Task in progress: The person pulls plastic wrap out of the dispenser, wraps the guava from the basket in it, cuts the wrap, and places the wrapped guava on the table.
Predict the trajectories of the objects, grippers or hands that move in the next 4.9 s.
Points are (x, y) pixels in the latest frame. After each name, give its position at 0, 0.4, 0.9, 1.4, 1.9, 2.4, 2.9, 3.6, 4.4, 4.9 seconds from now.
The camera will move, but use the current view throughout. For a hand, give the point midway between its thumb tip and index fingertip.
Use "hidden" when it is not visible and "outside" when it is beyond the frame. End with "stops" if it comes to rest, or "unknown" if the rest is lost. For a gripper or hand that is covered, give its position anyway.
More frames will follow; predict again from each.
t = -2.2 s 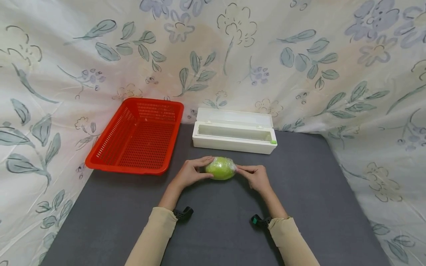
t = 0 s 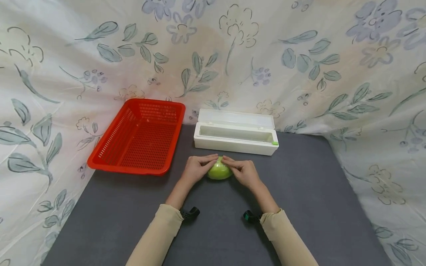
green guava in plastic wrap: (219, 169) (219, 167) (219, 168) (217, 168) (220, 169) (220, 171) (220, 169) (222, 171) (222, 172) (230, 173)
left hand: (219, 159) (212, 162) (213, 167) (209, 166) (213, 170) (214, 165) (214, 167) (216, 172) (217, 174) (226, 176)
right hand: (225, 163) (231, 161) (234, 167) (233, 172) (235, 169) (237, 171) (237, 163) (232, 163) (229, 176) (238, 177)

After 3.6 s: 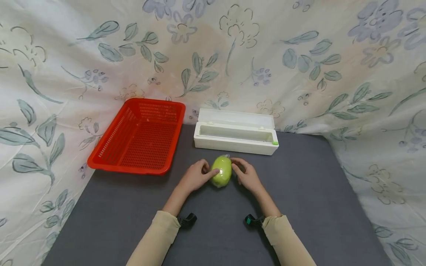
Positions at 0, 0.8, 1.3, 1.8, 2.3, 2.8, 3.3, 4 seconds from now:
green guava in plastic wrap: (222, 171) (222, 172) (230, 173) (254, 174) (279, 177) (297, 179) (303, 180) (303, 180)
left hand: (216, 172) (217, 174) (227, 176) (250, 178) (276, 180) (295, 183) (300, 184) (299, 185)
right hand: (232, 162) (229, 176) (238, 177) (263, 179) (288, 182) (307, 185) (312, 186) (313, 185)

